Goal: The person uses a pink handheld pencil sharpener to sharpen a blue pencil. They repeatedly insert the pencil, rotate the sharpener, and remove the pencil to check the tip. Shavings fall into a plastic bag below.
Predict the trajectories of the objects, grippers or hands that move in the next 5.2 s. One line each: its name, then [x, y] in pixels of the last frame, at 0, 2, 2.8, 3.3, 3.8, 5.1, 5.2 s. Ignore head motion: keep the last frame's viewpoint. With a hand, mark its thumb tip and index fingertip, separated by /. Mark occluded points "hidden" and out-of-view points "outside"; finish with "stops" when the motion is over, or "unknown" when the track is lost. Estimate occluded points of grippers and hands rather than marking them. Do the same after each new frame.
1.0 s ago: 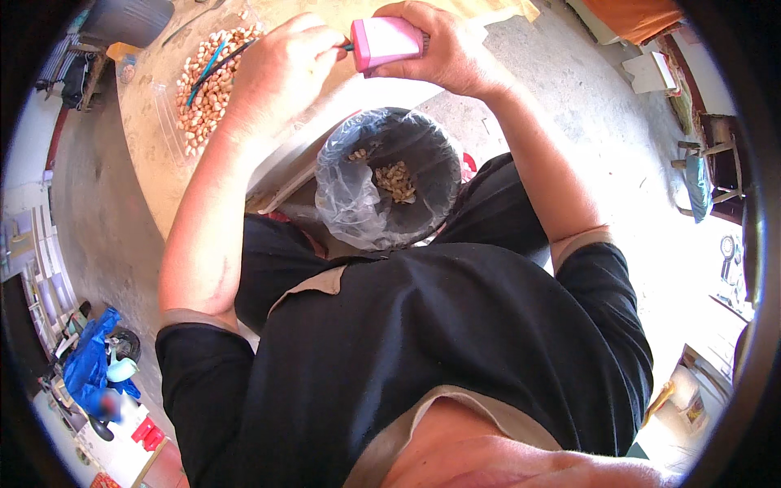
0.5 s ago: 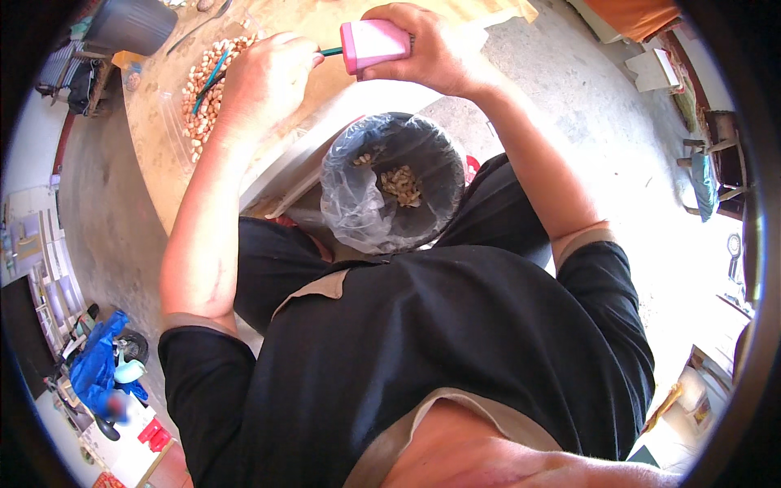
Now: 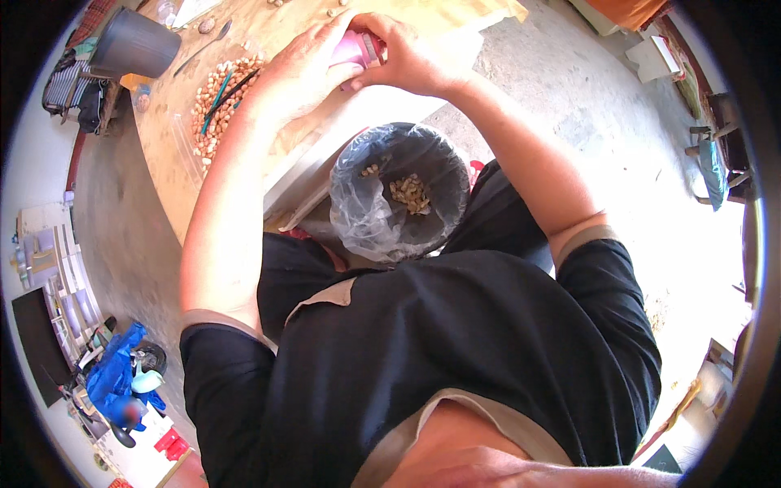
left hand: [356, 68]/[357, 15] [353, 68]/[356, 36] [351, 68]/[352, 44] [358, 80]/[353, 35] [354, 85]/[355, 38] [361, 81]/[357, 38] [363, 79]/[359, 36]
right hand: [351, 80]/[350, 27] [387, 23]/[402, 21] [387, 83]/[397, 80] [394, 91]/[402, 90] [380, 67]/[397, 63] [388, 38]/[402, 43] [390, 21]/[406, 28]

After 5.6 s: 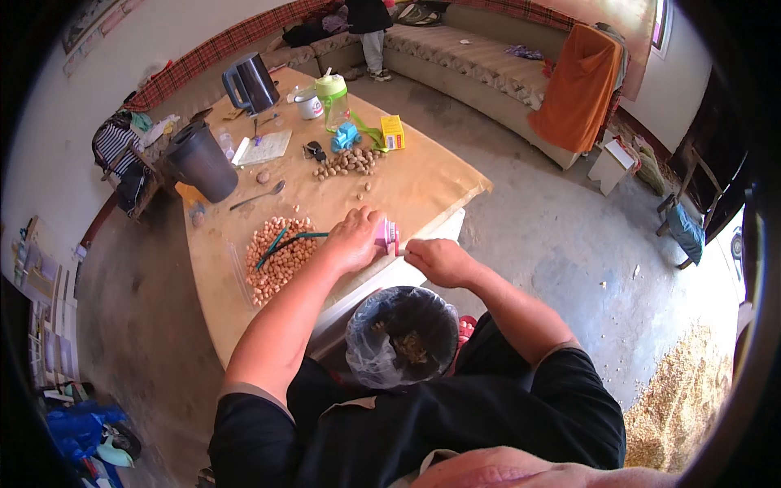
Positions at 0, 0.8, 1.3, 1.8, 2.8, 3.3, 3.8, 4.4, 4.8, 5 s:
right hand: [405, 259]/[414, 258] [408, 232]/[413, 232] [408, 253]/[416, 254] [402, 216]/[410, 218] [406, 231]/[419, 232] [407, 252]/[417, 252] [406, 251]/[419, 251] [408, 253]/[420, 253] [406, 217]/[417, 218] [407, 250]/[418, 250]

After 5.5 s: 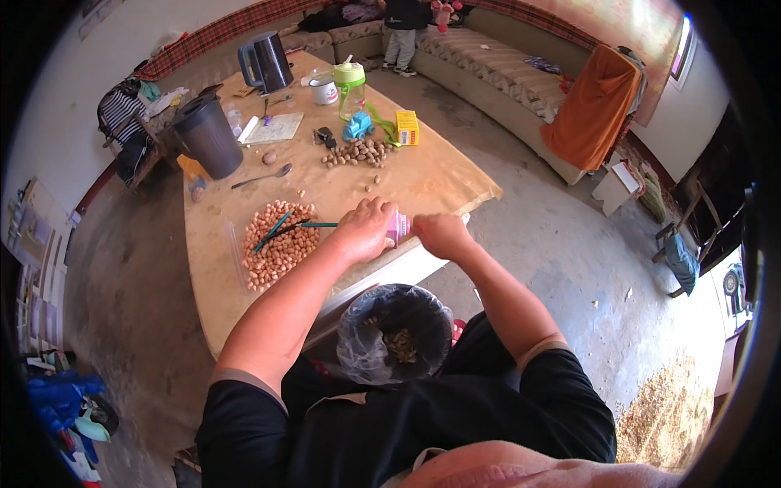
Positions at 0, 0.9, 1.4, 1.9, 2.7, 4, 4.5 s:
right hand: [410, 228]/[421, 232] [412, 233]/[422, 234] [409, 252]/[419, 253] [410, 233]/[420, 236] [412, 254]/[422, 255] [421, 223]/[429, 225] [416, 249]/[425, 251]

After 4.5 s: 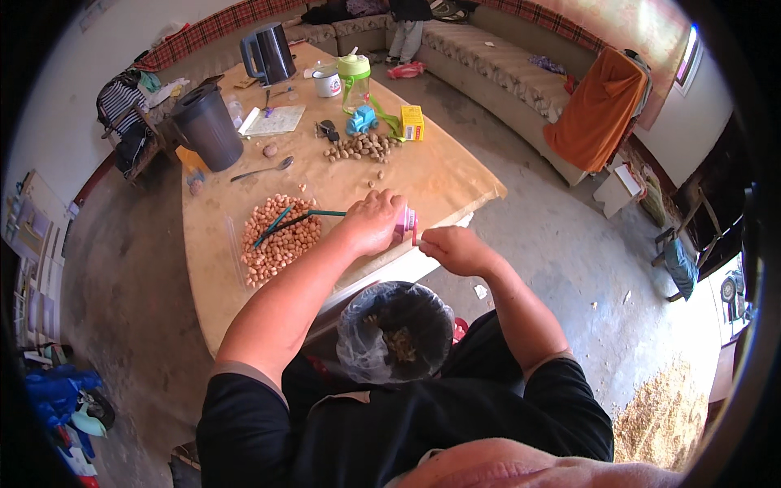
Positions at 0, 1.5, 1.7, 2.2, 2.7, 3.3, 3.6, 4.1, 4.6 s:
right hand: [421, 247]/[430, 249] [427, 215]/[434, 216] [420, 207]/[428, 209] [425, 216]/[432, 220] [421, 244]/[429, 246] [420, 243]/[430, 244] [428, 211]/[436, 212] [424, 245]/[432, 248] [419, 242]/[430, 244]

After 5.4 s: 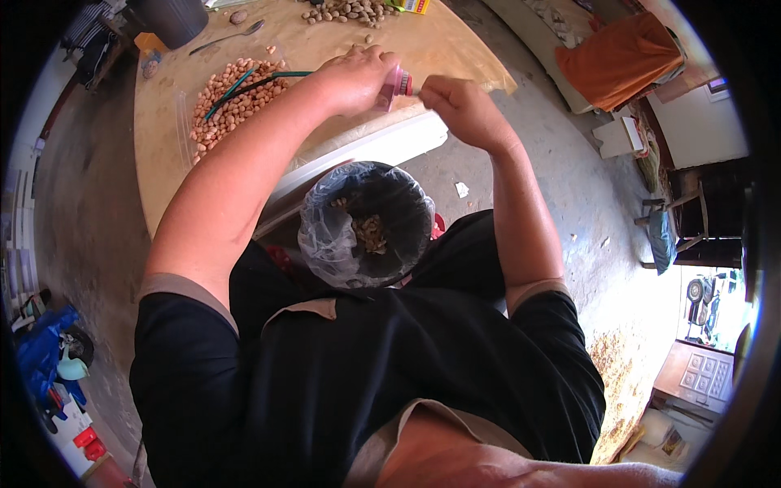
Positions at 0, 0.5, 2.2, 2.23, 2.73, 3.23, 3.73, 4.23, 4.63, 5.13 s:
left hand: [381, 96]/[389, 64] [383, 100]/[394, 63] [374, 110]/[391, 73] stops
right hand: [423, 94]/[429, 98] [410, 118]/[419, 120] [403, 119]/[413, 122] [407, 106]/[415, 109] [417, 80]/[424, 84] [415, 94]/[421, 99] [405, 117]/[413, 120] stops

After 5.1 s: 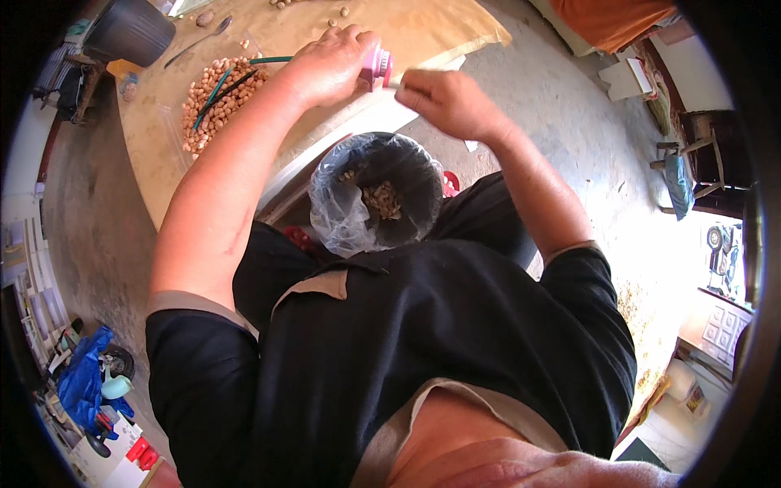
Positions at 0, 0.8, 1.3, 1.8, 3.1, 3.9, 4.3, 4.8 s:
pink pencil sharpener: [375, 63] [377, 61] [376, 62] [375, 61] [440, 110] [400, 177] [419, 126] [430, 124]
blue-green pencil: [273, 60] [272, 63] [271, 63] [270, 64] [340, 73] [346, 109] [351, 115] [379, 138]
left hand: [366, 81]/[372, 42] [367, 77]/[372, 41] [366, 75]/[371, 44] [363, 78]/[371, 35] [315, 89]/[311, 78] [328, 126]/[343, 110] [332, 133]/[337, 115] [360, 149]/[365, 138]
right hand: [398, 93]/[406, 91] [398, 67]/[401, 60] [396, 75]/[402, 54] [387, 77]/[387, 43] [430, 139]/[440, 89] [408, 176]/[397, 163] [417, 153]/[414, 103] [434, 152]/[427, 95]

